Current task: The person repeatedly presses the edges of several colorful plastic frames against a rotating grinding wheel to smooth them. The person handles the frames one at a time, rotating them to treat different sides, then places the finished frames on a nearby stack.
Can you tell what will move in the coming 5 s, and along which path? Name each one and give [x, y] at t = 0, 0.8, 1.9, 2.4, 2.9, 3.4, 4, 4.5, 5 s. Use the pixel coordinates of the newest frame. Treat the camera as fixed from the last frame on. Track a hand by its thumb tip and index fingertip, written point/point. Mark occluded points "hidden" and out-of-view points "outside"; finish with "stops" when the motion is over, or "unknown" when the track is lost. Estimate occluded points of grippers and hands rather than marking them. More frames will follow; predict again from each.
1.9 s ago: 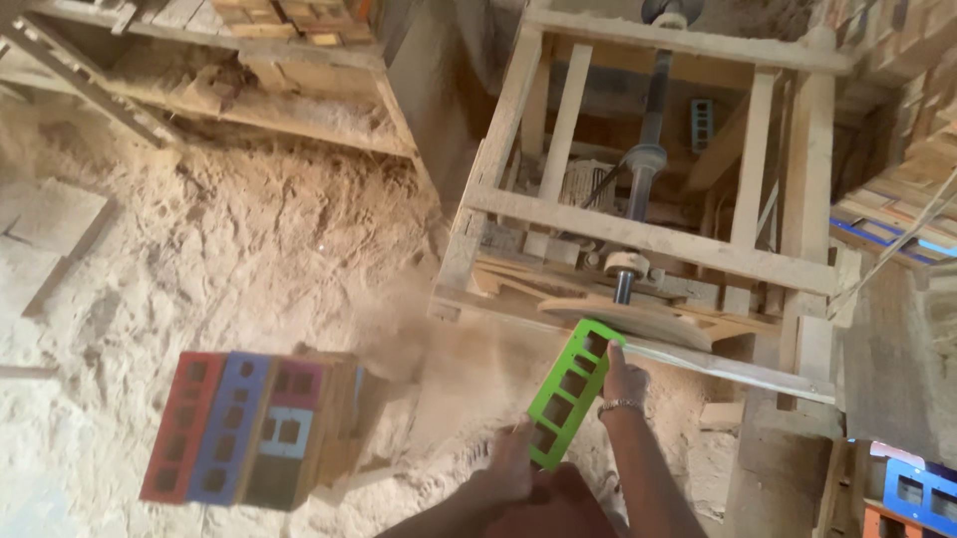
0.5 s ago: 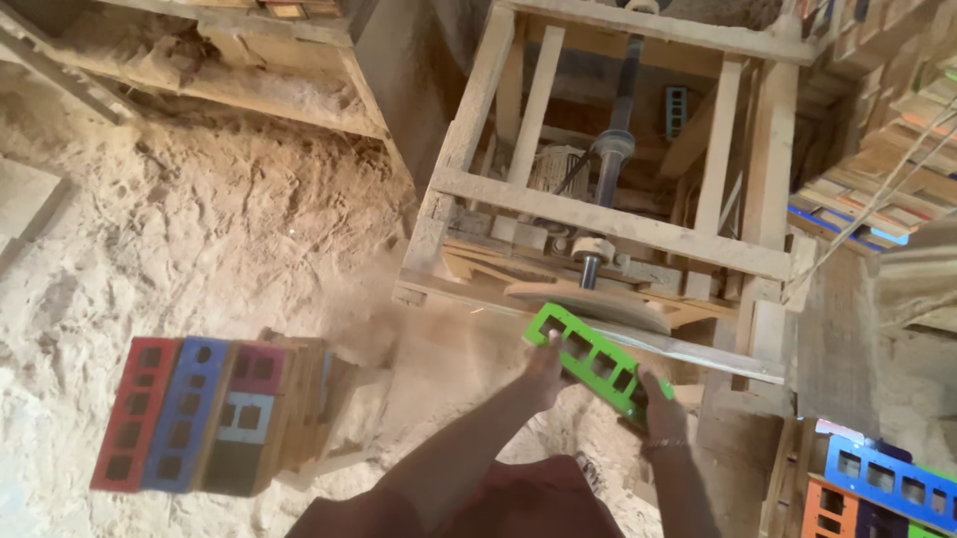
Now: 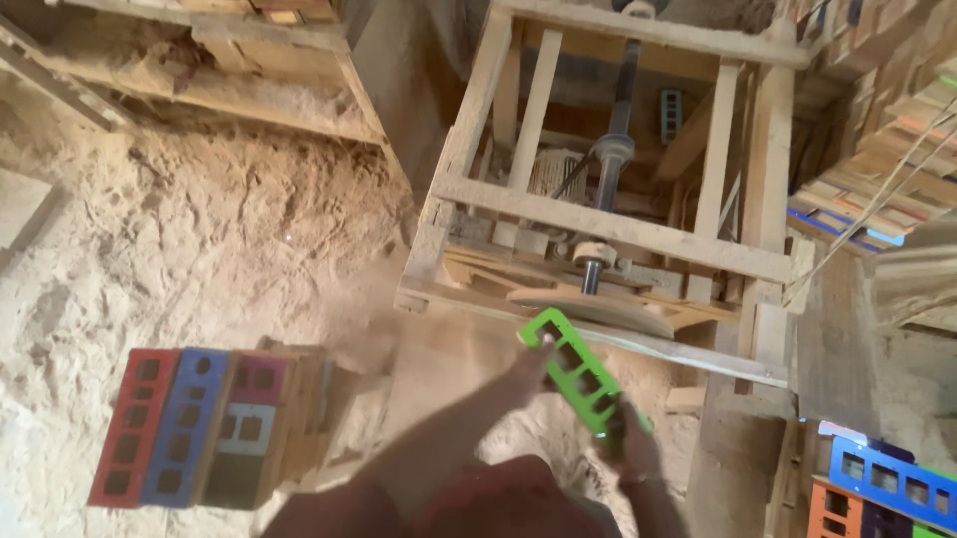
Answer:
green frame with rectangular cutouts: [582, 377] [566, 422] [516, 357] [600, 449] outside [861, 534] hidden hidden hidden
dark blue frame with a round hole: [185, 427] [185, 427] [185, 427] [185, 427] [185, 427] [185, 427] [185, 427] [177, 404] [403, 404]
left hand: [555, 329]/[565, 333] [575, 392]/[577, 366] [479, 374]/[486, 362] [549, 456]/[548, 436] [580, 481]/[577, 475] [500, 457]/[484, 441] [339, 408]/[329, 390] [220, 428]/[192, 437] [403, 399]/[413, 395]
right hand: [625, 397]/[606, 407] [597, 397]/[592, 381] [573, 330]/[561, 343] [587, 458]/[599, 461] outside [855, 532]/outside [585, 403]/[600, 388] [579, 461]/[596, 453] [558, 468]/[567, 427]

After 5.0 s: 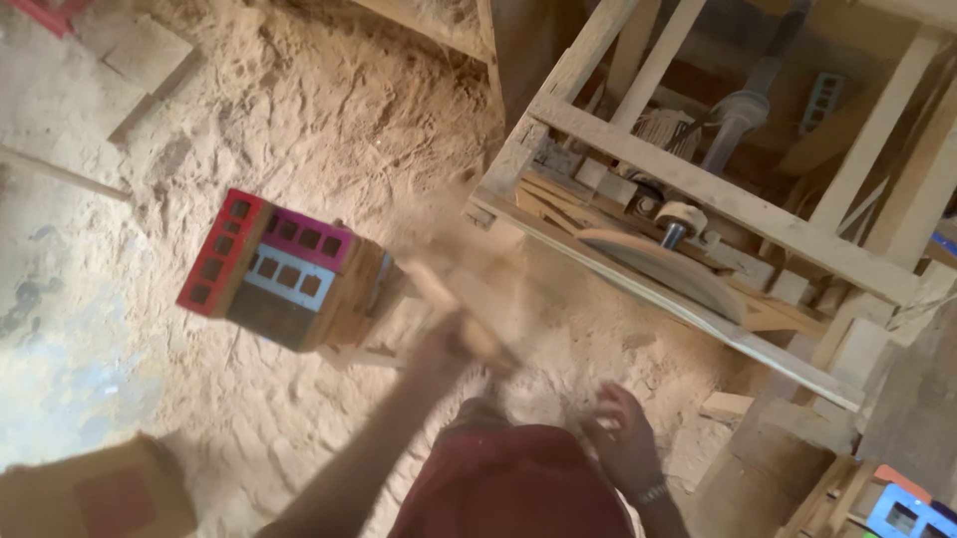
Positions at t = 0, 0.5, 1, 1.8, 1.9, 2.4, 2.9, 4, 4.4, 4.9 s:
dark blue frame with a round hole: [456, 314] [595, 373] [586, 329] [586, 270] [595, 276] [659, 314] [739, 354] [592, 364] [582, 328] [642, 365]
left hand: [456, 312]/[466, 311] [590, 372]/[592, 388] [539, 311]/[539, 308] [548, 261]/[547, 254] [554, 266]/[554, 259] [610, 301]/[612, 295] [691, 336]/[689, 326] [596, 334]/[606, 338] [588, 288]/[595, 309] [642, 328]/[639, 344]
right hand: [584, 421]/[603, 389] [614, 425]/[632, 403] [647, 371]/[634, 363] [652, 298]/[621, 319] [660, 307]/[630, 328] [724, 347]/[688, 363] [814, 382]/[764, 401] [625, 341]/[607, 340] [616, 298]/[586, 317] [669, 339]/[648, 351]

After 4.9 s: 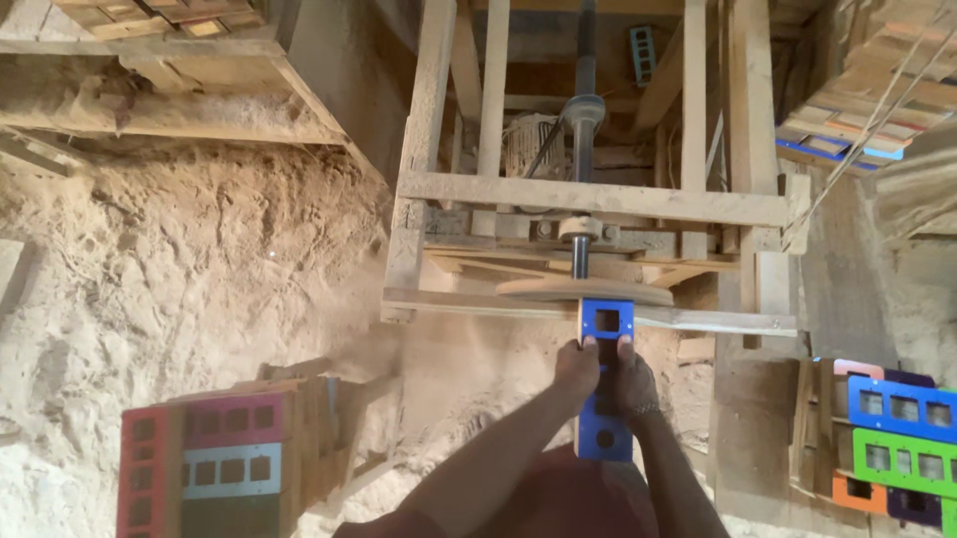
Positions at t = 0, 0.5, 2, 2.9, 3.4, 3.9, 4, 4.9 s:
dark blue frame with a round hole: [606, 378] [666, 376] [548, 320] [662, 358] [594, 409] [547, 368] [552, 371] [644, 378]
left hand: [590, 336]/[595, 350] [655, 336]/[652, 352] [513, 324]/[508, 313] [612, 369]/[622, 366] [584, 380]/[591, 371] [532, 326]/[547, 339] [536, 329]/[548, 343] [630, 333]/[632, 346]
right hand: [617, 339]/[606, 351] [690, 336]/[668, 357] [625, 316]/[601, 340] [752, 352]/[739, 356] [617, 363]/[605, 369] [562, 322]/[547, 348] [566, 325]/[554, 351] [665, 333]/[645, 358]

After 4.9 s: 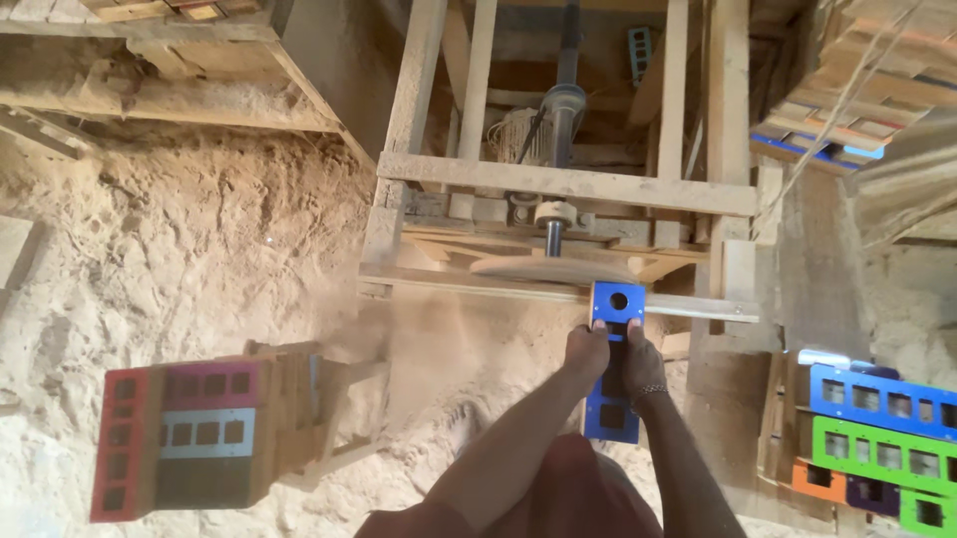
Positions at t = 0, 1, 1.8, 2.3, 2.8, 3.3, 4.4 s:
dark blue frame with a round hole: [615, 362] [573, 318] [579, 323] [544, 360] [526, 379] [518, 349] [580, 353]
left hand: [601, 317]/[605, 331] [527, 290]/[545, 286] [535, 296]/[546, 298] [524, 331]/[529, 309] [498, 380]/[486, 357] [477, 379]/[490, 381] [520, 327]/[518, 322]
right hand: [636, 317]/[619, 343] [638, 318]/[619, 328] [638, 333]/[620, 356] [590, 385]/[581, 390] [563, 339]/[554, 334] [551, 285]/[565, 307] [631, 359]/[621, 360]

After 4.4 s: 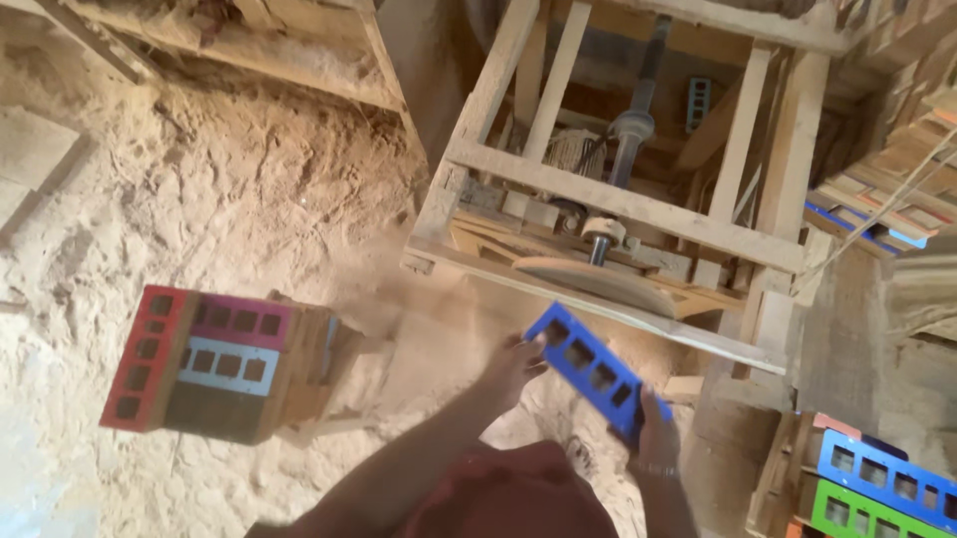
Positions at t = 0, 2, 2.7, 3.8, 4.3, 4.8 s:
dark blue frame with a round hole: [598, 372] [550, 369] [544, 343] [648, 490] outside outside
left hand: [545, 333]/[543, 329] [553, 367]/[539, 349] [502, 364]/[506, 375] [629, 443]/[636, 436] outside/[725, 526] [558, 409]/[545, 398]
right hand: [648, 388]/[636, 387] [582, 342]/[569, 339] [579, 298]/[589, 320] outside/[725, 523] outside outside

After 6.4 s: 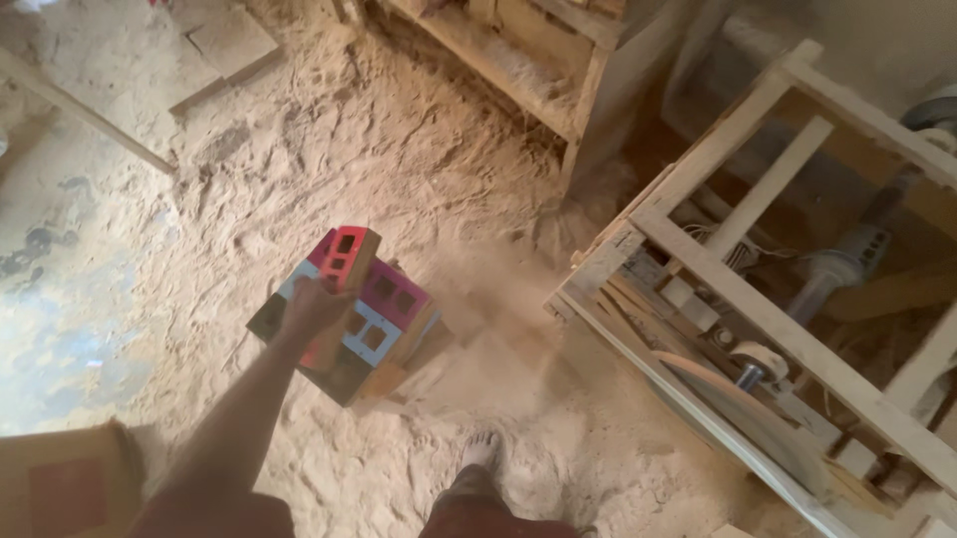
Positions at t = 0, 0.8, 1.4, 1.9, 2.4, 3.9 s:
red frame with rectangular cutouts: [335, 291] outside [679, 406] [673, 414] [748, 482] [641, 457]
left hand: [359, 297]/[341, 296] [615, 514]/[612, 527] [622, 362]/[621, 363] [617, 375]/[616, 376] [683, 434]/[681, 435] [647, 408]/[641, 426]

